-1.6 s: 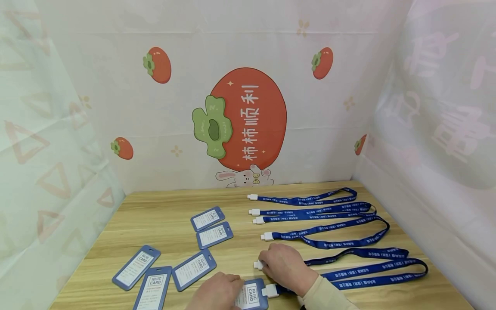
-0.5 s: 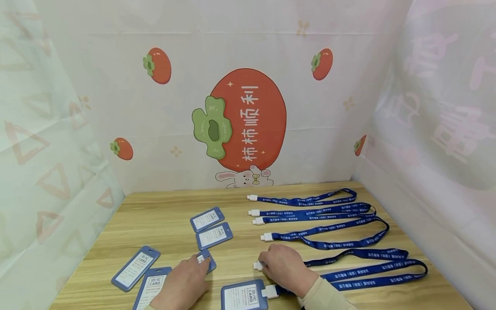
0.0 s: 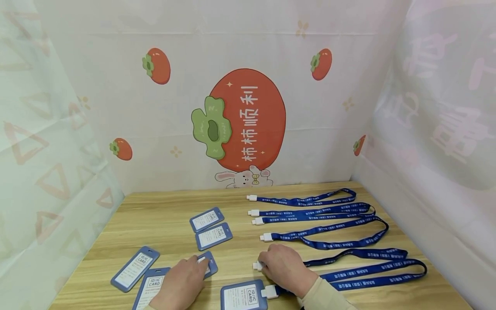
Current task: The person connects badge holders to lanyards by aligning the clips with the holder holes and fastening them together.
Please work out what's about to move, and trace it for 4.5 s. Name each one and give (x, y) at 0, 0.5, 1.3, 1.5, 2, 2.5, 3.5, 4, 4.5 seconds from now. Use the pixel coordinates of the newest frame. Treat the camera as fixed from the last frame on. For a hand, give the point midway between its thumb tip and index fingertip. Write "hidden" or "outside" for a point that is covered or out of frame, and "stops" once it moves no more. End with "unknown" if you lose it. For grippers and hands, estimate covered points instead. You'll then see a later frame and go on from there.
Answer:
blue badge holder with white card: (196, 270) (201, 271) (206, 271) (206, 271) (207, 271) (209, 272) stops
left hand: (201, 278) (203, 276) (208, 279) (208, 278) (209, 277) (211, 280) stops

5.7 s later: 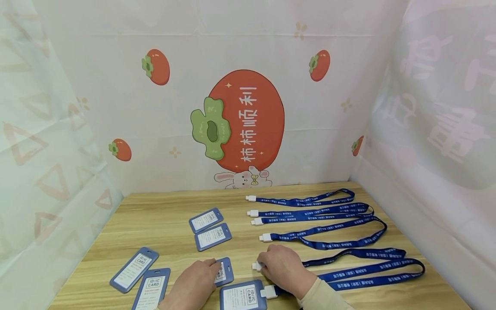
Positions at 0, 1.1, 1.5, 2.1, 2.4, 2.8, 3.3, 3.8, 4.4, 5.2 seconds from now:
blue badge holder with white card: (213, 273) (215, 273) (215, 273) (217, 273) (217, 273) (217, 273) (218, 273) (219, 272) (220, 272) (224, 272)
blue lanyard with white clip: (339, 254) (339, 254) (339, 254) (339, 254) (339, 254) (339, 254) (338, 254) (336, 254) (334, 255) (329, 256)

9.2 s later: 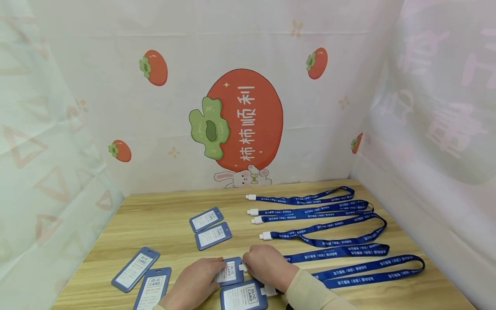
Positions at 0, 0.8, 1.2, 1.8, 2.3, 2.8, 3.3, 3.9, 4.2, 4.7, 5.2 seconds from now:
blue badge holder with white card: (223, 272) (229, 271) (233, 268) stops
blue lanyard with white clip: (323, 253) (327, 253) (332, 253) (333, 252) (333, 252) (335, 252) (337, 252) (338, 249) stops
right hand: (240, 270) (246, 268) (251, 267) (253, 265) (252, 265) (257, 265) (268, 263) (286, 257) (291, 254) (291, 251) (287, 251)

